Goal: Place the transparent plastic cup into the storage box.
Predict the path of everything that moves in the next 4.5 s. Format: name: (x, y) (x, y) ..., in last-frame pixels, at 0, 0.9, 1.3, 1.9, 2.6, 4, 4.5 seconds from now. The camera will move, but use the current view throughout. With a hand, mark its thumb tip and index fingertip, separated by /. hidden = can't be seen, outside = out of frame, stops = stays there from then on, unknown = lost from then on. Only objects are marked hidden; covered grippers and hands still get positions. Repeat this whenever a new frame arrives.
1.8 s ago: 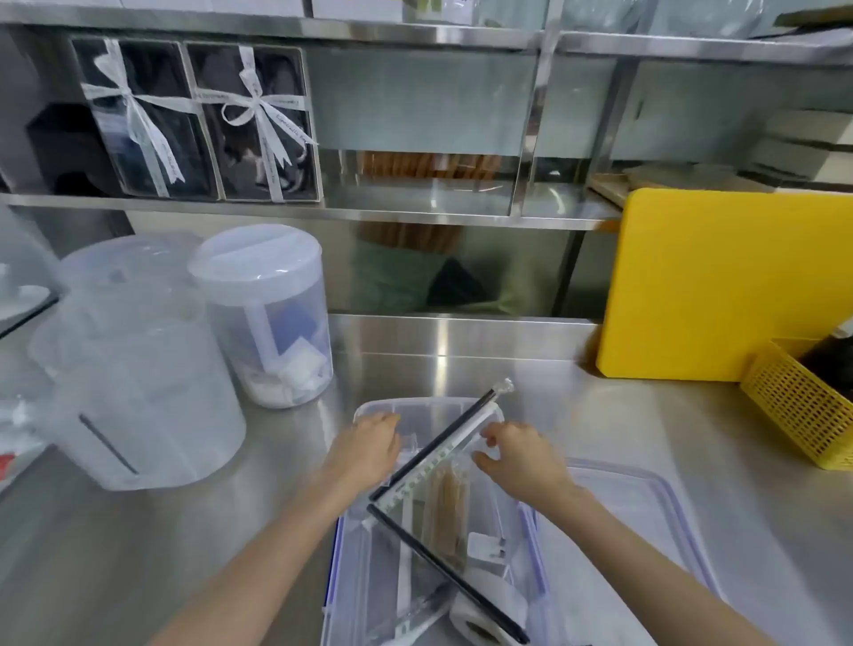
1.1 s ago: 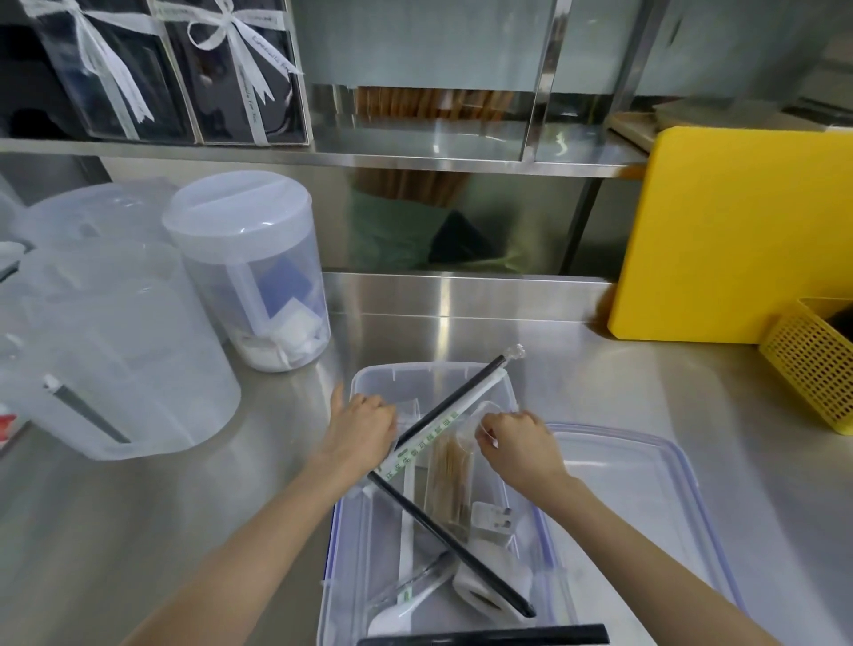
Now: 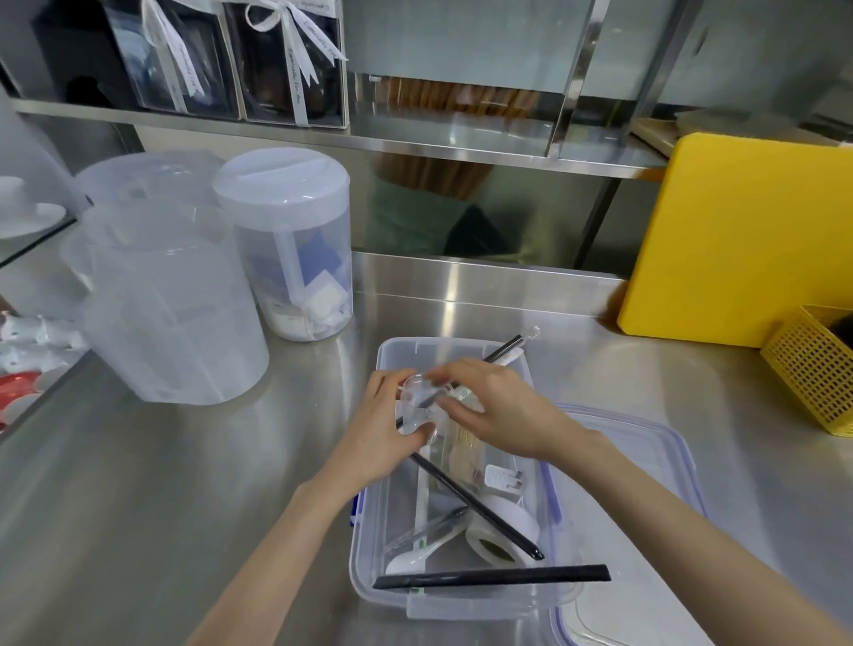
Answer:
small transparent plastic cup: (421, 401) (377, 378) (382, 382) (412, 398) (432, 424) (416, 438) (409, 427)
wrapped black straw: (477, 506) (477, 506) (477, 506) (477, 506) (477, 506) (474, 471) (462, 382)
wrapped black straw: (492, 577) (492, 577) (492, 577) (492, 577) (492, 577) (479, 482) (468, 414)
left hand: (434, 421)/(418, 367) (386, 392)/(368, 349) (394, 399)/(376, 353) (433, 419)/(418, 367) (450, 451)/(431, 385) (432, 462)/(410, 402) (425, 450)/(402, 389)
right hand: (438, 389)/(422, 369) (425, 377)/(423, 367) (430, 345)/(431, 328) (435, 406)/(420, 396) (451, 408)/(446, 392) (503, 502)/(488, 478) (507, 416)/(506, 413)

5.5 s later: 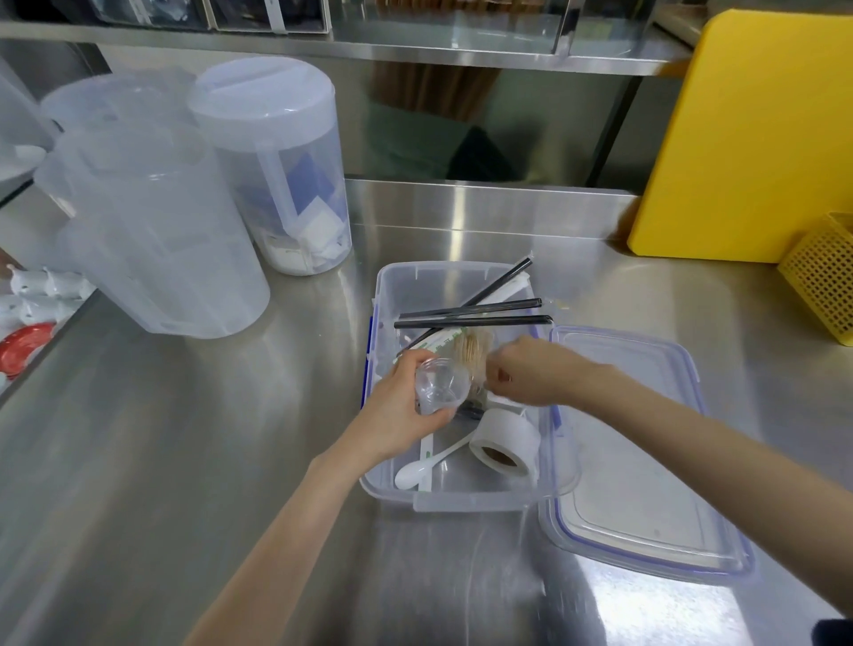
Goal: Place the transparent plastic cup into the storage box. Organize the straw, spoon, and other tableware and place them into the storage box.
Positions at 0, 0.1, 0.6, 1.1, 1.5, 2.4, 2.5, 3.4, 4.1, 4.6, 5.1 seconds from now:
small transparent plastic cup: (441, 384) (444, 392) (444, 398) (454, 421) (462, 456) (460, 470) stops
bunch of black and white wrapped straws: (469, 309) (469, 309) (469, 309) (469, 309) (469, 309) (469, 309) (469, 309) (469, 309) (469, 309) (483, 297) (487, 276)
white plastic spoon: (429, 462) (429, 462) (429, 462) (429, 462) (429, 462) (429, 462) (429, 462) (414, 454) (479, 337) (512, 279) (516, 260)
wrapped black plastic fork: (438, 420) (438, 420) (438, 420) (438, 420) (438, 420) (456, 414) (451, 409) (438, 386) (452, 409) stops
white tape roll: (504, 445) (504, 445) (497, 463) (509, 462) stops
left hand: (457, 409)/(437, 352) (459, 417)/(439, 361) (458, 422)/(439, 358) (463, 450)/(452, 388) (469, 481)/(469, 419) (437, 408)/(438, 400) (426, 416)/(424, 409) (437, 414)/(419, 414) (425, 374)/(411, 368) (415, 337)/(407, 343) (438, 336)/(429, 315)
right hand: (488, 381)/(497, 382) (490, 413)/(500, 406) (509, 469)/(498, 450) (489, 422)/(489, 418) (476, 444)/(464, 426) (471, 418)/(462, 416) (467, 428)/(459, 424) (457, 412)/(450, 395) (511, 343)/(511, 335) (509, 320)/(517, 322) (503, 315)/(505, 319)

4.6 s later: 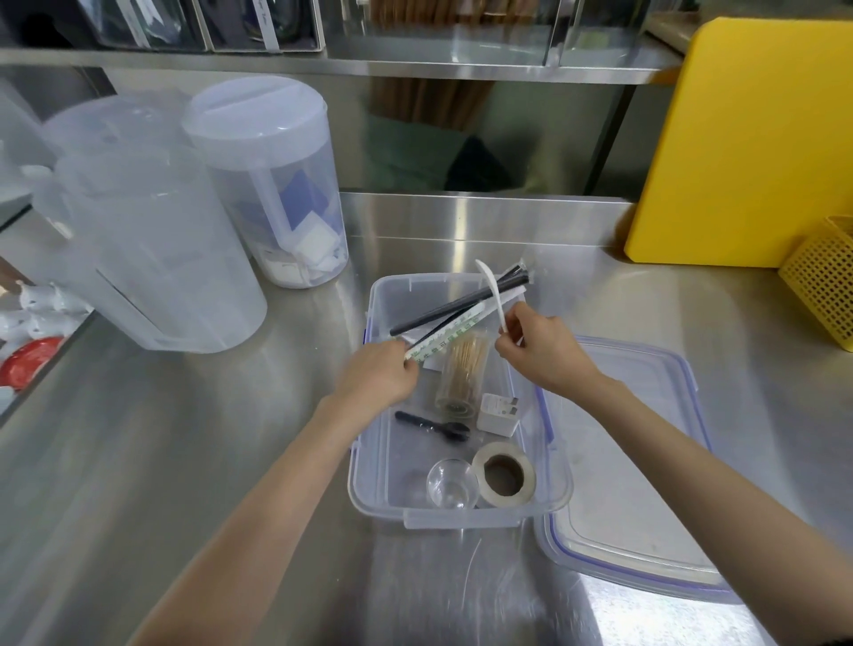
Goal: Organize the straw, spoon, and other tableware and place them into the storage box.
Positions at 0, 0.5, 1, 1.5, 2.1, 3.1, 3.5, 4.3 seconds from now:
bunch of black and white wrapped straws: (460, 317) (464, 308) (464, 310) (444, 300) (428, 319) (418, 403) (418, 404) (411, 390)
white plastic spoon: (496, 296) (497, 284) (491, 288) (494, 286) (504, 236) (445, 253) (441, 267) (484, 286)
left hand: (406, 351)/(399, 356) (431, 348)/(423, 327) (448, 352)/(433, 294) (441, 321)/(432, 317) (448, 348)/(441, 359) (453, 387)/(446, 391) (454, 388)/(449, 396) (429, 370)/(414, 364)
right hand: (499, 333)/(509, 335) (494, 327)/(496, 332) (486, 331)/(486, 331) (486, 330)/(487, 332) (490, 278)/(480, 292) (432, 280)/(440, 318) (427, 303)/(433, 323) (485, 321)/(464, 332)

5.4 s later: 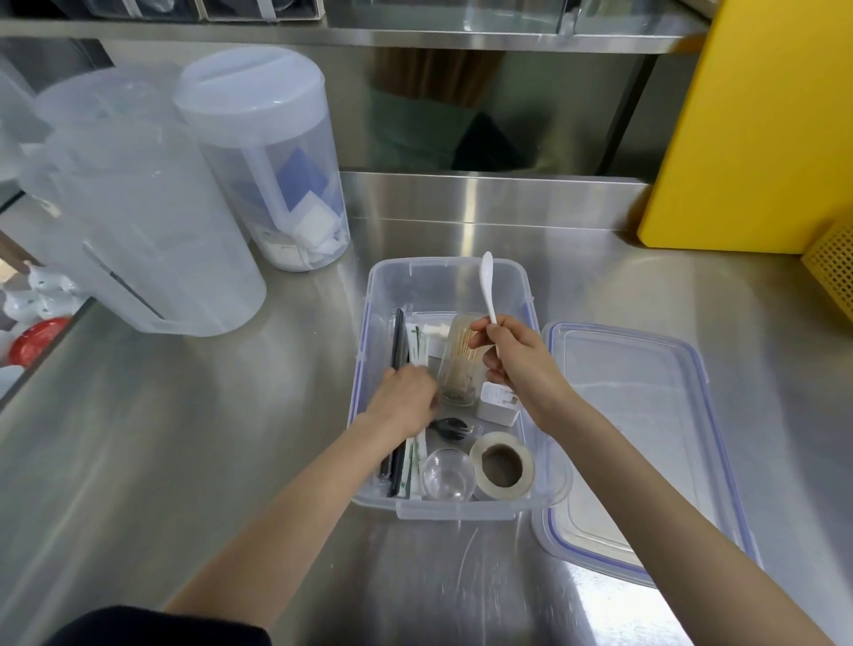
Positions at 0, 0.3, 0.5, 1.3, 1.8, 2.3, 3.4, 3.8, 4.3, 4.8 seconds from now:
white plastic spoon: (488, 286) (492, 294) (490, 295) (480, 309) (433, 337) (410, 401) (411, 425) stops
wrapped black plastic fork: (446, 428) (447, 431) (447, 434) (440, 385) (417, 376) hidden hidden hidden hidden hidden
clear toothpick container: (462, 362) (462, 362) (462, 362) (462, 362) (462, 362) (462, 362) (465, 354) (455, 378) (455, 396) (454, 397)
left hand: (434, 399)/(433, 393) (439, 427)/(443, 410) (436, 428)/(442, 412) (448, 374)/(436, 373) (416, 341)/(411, 340) (399, 384)/(394, 371) (472, 359)/(454, 324) (474, 390)/(444, 325) (468, 413)/(442, 342) (469, 421)/(440, 349)
right hand: (490, 328)/(468, 330) (494, 334)/(472, 337) (493, 336)/(472, 339) (487, 346)/(465, 350) (450, 358)/(433, 360) (412, 409)/(419, 424) (462, 334)/(466, 312) (452, 363)/(449, 327) (456, 376)/(457, 339) (491, 413)/(477, 394)

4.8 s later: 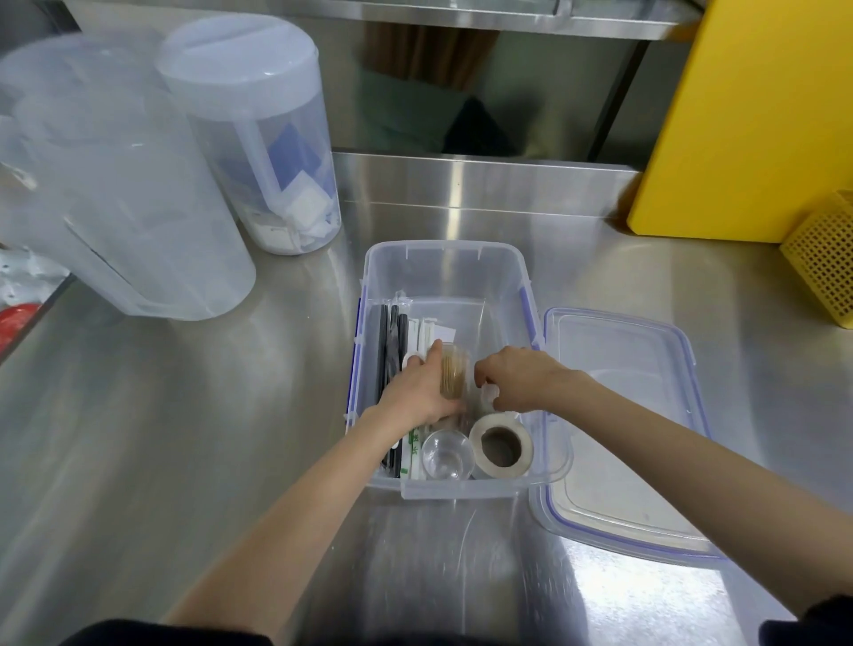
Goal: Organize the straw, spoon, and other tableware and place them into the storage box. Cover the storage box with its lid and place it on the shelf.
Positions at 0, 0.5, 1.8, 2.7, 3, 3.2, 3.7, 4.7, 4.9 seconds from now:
clear lid with blue rim: (626, 426) (626, 426) (630, 430) (680, 388) (610, 359) (538, 345) (458, 357) stops
left hand: (468, 403)/(438, 332) (467, 402)/(437, 332) (607, 435)/(549, 387) (637, 361)/(610, 307) (540, 340)/(517, 311) (461, 336)/(453, 314) (375, 358)/(372, 337) (371, 356)/(353, 325) (375, 346)/(356, 319)
right hand: (490, 394)/(475, 376) (480, 383)/(466, 361) (675, 439)/(702, 453) (735, 387)/(730, 405) (670, 351)/(667, 366) (611, 342)/(614, 333) (547, 349)/(545, 334) (534, 353)/(548, 327) (535, 347)/(549, 322)

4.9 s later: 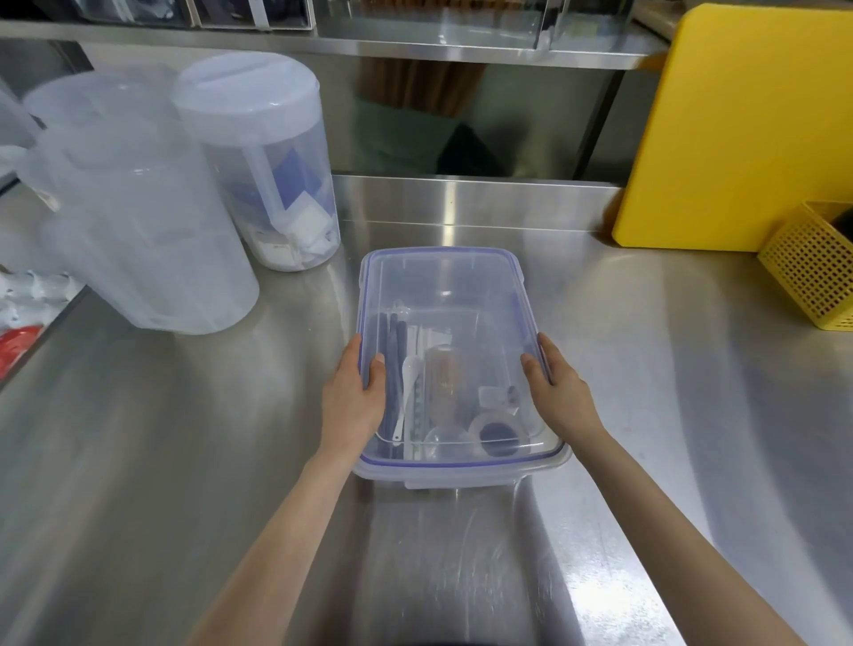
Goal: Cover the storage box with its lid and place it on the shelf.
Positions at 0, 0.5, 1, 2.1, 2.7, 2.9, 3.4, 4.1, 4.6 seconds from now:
clear storage box with blue latches: (452, 377) (452, 377) (452, 377) (452, 377) (452, 377) (461, 332) (461, 337) (464, 197) (463, 26)
clear lid with blue rim: (452, 360) (462, 317) (461, 312) (460, 309) (460, 311) (461, 311) (462, 313) (465, 159) outside
left hand: (376, 350)/(357, 326) (392, 304)/(379, 287) (392, 301)/(365, 317) (395, 299)/(383, 305) (396, 298)/(381, 294) (400, 313)/(383, 302) (405, 346)/(387, 320) (391, 187)/(372, 172) (385, 10)/(383, 11)
right hand: (527, 349)/(539, 326) (530, 314)/(548, 301) (532, 308)/(560, 312) (536, 307)/(540, 306) (532, 307)/(542, 303) (530, 316)/(550, 312) (530, 348)/(538, 332) (547, 180)/(565, 171) (555, 10)/(567, 13)

